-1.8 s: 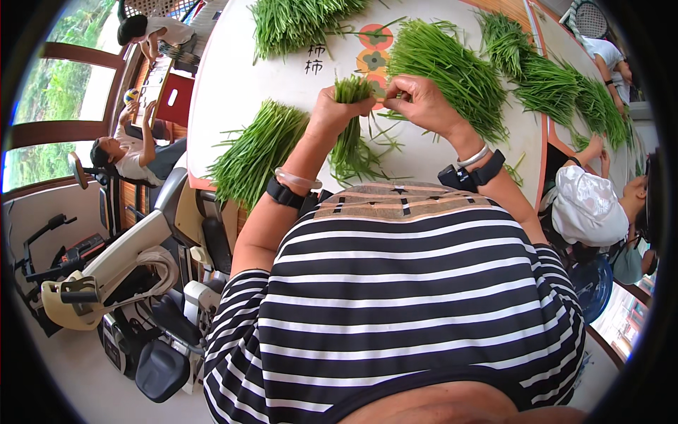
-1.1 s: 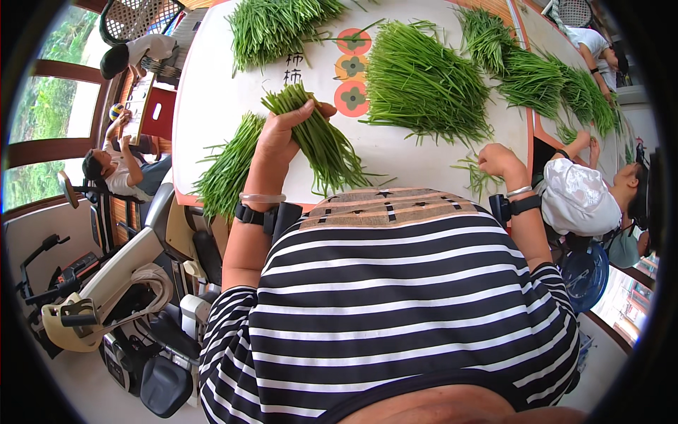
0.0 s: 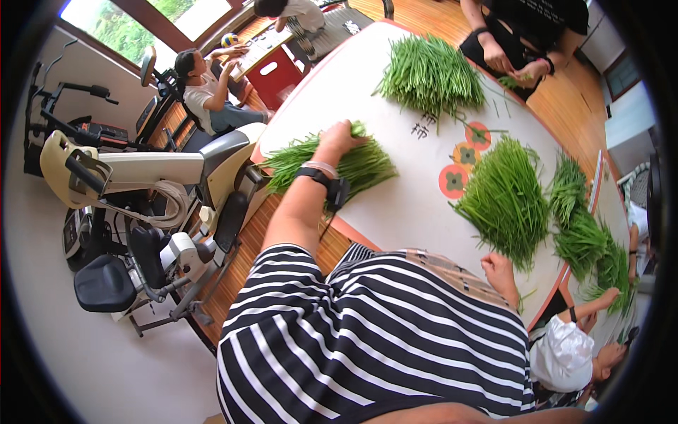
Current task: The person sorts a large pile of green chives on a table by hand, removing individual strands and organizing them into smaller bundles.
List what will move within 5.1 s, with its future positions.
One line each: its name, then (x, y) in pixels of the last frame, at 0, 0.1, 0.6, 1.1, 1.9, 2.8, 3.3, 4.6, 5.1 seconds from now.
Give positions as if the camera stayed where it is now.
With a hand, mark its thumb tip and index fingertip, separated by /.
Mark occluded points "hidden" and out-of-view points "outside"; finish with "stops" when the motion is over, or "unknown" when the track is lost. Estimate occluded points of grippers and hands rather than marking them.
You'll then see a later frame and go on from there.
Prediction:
left hand: (368, 141)/(347, 131) (376, 144)/(355, 131) (375, 143)/(351, 119) (353, 257)/(348, 254) (375, 277)/(377, 274) (365, 290)/(367, 288) (364, 288)/(365, 287) (385, 278)/(385, 274) (412, 281)/(405, 283)
right hand: (484, 263)/(485, 261) (485, 266)/(485, 264) (483, 263)/(482, 261) (473, 283)/(479, 283) (467, 291)/(475, 290) (470, 295)/(476, 293) (469, 293)/(475, 292) (472, 272)/(477, 272) (471, 272)/(477, 272)

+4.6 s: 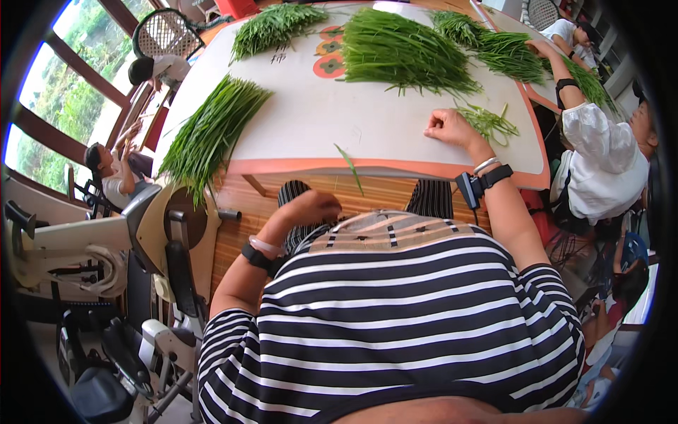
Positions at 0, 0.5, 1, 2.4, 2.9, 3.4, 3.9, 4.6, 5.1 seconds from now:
short loose chive leaf: (350, 167) (349, 167) (371, 168) hidden hidden hidden hidden hidden hidden
slim bundle of chives: hidden hidden hidden hidden hidden hidden hidden (362, 76) (308, 57)
left hand: (339, 210)/(338, 209) (356, 170)/(359, 190) (375, 160)/(371, 172) (336, 62)/(341, 70) (349, 64)/(354, 70) (323, 59)/(330, 67) (329, 61)/(334, 65) (350, 67)/(349, 71) (259, 41)/(265, 37)
right hand: (426, 133)/(432, 130) (426, 133)/(433, 130) (428, 132)/(435, 129) (393, 67)/(393, 64) (371, 76)/(371, 71) (371, 87)/(372, 78) (378, 76)/(381, 72) (368, 82)/(363, 65) (370, 87)/(370, 75)

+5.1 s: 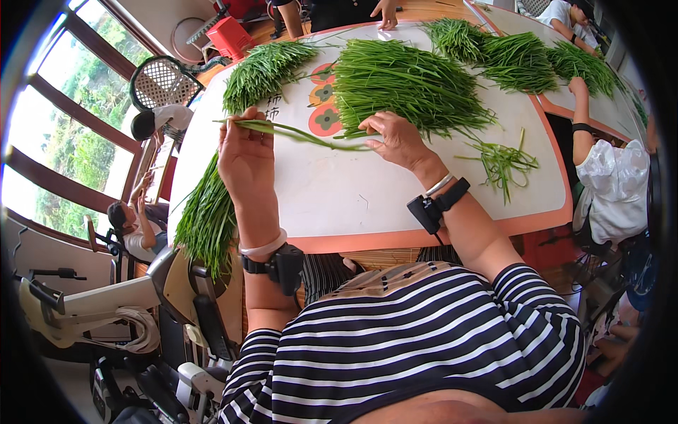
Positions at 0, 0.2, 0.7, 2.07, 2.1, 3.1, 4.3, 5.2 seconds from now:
slim bundle of chives: (291, 132) (309, 168) (344, 168) (353, 172) stops
left hand: (234, 125)/(238, 119) (273, 124)/(278, 123) (313, 117)/(324, 119) (339, 118)/(347, 122) (338, 117)/(346, 122) (313, 112)/(324, 116) (305, 114)/(311, 116) (323, 113)/(333, 114)
right hand: (369, 142)/(367, 129) (384, 120)/(383, 111) (391, 72)/(393, 69) (362, 130)/(365, 127) (364, 126)/(366, 124) (360, 123)/(367, 127) (402, 161)/(405, 161) (363, 135)/(365, 131)

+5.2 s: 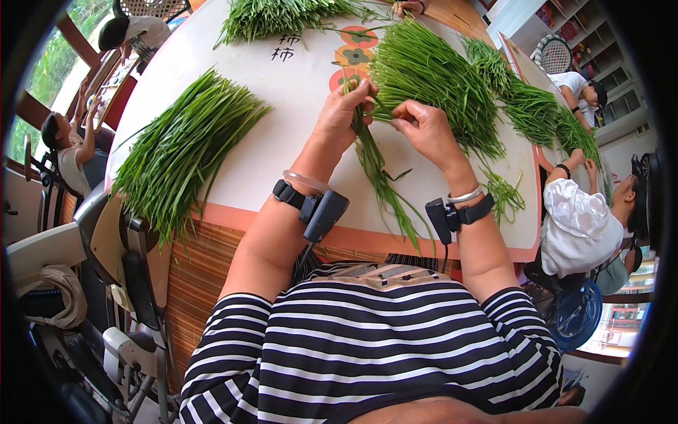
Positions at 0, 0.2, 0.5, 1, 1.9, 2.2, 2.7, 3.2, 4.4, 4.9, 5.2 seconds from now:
left hand: (366, 79)/(374, 84) (343, 71)/(353, 78) (361, 78)/(366, 85) (370, 84)/(364, 94) (350, 72)/(354, 83) (367, 79)/(361, 89) (377, 86)/(382, 93) (368, 82)/(372, 87) (363, 78)/(364, 85) (382, 92)/(383, 89) (384, 87)/(389, 88)
right hand: (398, 121)/(400, 117) (414, 140)/(414, 137) (410, 108)/(411, 102) (409, 107)/(411, 102) (417, 106)/(419, 102) (412, 99)/(415, 95) (390, 107)/(391, 107) (407, 97)/(408, 93) (404, 105)/(404, 98) (390, 99)/(396, 95) (390, 103)/(395, 100)

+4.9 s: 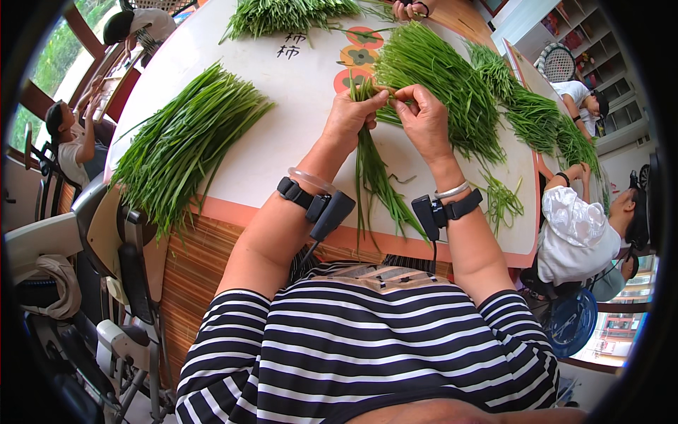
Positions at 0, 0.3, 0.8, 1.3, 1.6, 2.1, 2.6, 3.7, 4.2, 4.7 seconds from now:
slim bundle of chives: (369, 159) (371, 156) (361, 157) (365, 161) (365, 155) (356, 157) (352, 154) (360, 161) stops
left hand: (387, 93)/(387, 90) (389, 88)/(394, 90) (350, 68)/(355, 78) (380, 86)/(386, 88) (369, 79)/(376, 87) (343, 66)/(349, 78) (346, 70)/(346, 84) (371, 88)/(371, 88) (369, 82)/(371, 90) (379, 89)/(381, 95)
right hand: (394, 101)/(401, 97) (394, 104)/(399, 102) (411, 128)/(413, 124) (406, 109)/(408, 110) (404, 121)/(405, 117) (433, 130)/(431, 129) (391, 111)/(398, 111) (391, 138)/(397, 138) (412, 104)/(414, 101) (408, 104)/(413, 102)

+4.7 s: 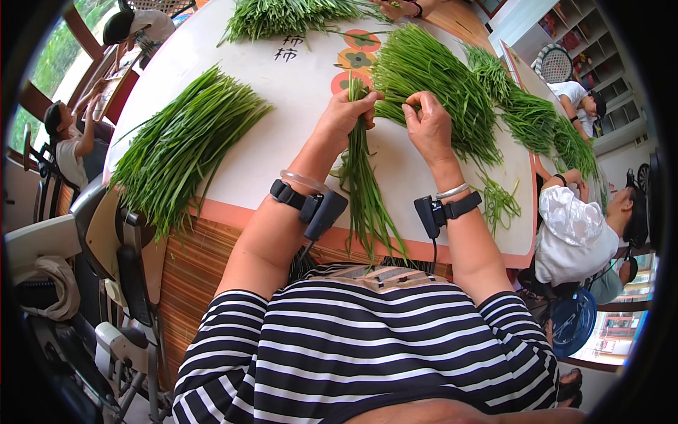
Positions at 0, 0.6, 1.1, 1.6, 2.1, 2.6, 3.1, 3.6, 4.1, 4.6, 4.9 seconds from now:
left hand: (376, 91)/(378, 98) (350, 73)/(356, 83) (373, 90)/(372, 94) (382, 97)/(378, 97) (352, 73)/(360, 81) (376, 85)/(378, 86) (363, 76)/(374, 80) (345, 69)/(356, 78) (380, 94)/(385, 95) (352, 73)/(361, 86) (367, 83)/(369, 92)
right hand: (405, 106)/(410, 105) (407, 116)/(407, 116) (405, 102)/(408, 96) (389, 103)/(395, 99) (408, 95)/(419, 94) (398, 100)/(405, 97) (420, 88)/(422, 87) (407, 118)/(408, 116) (410, 107)/(413, 104) (405, 128)/(406, 125) (406, 123)/(409, 121)

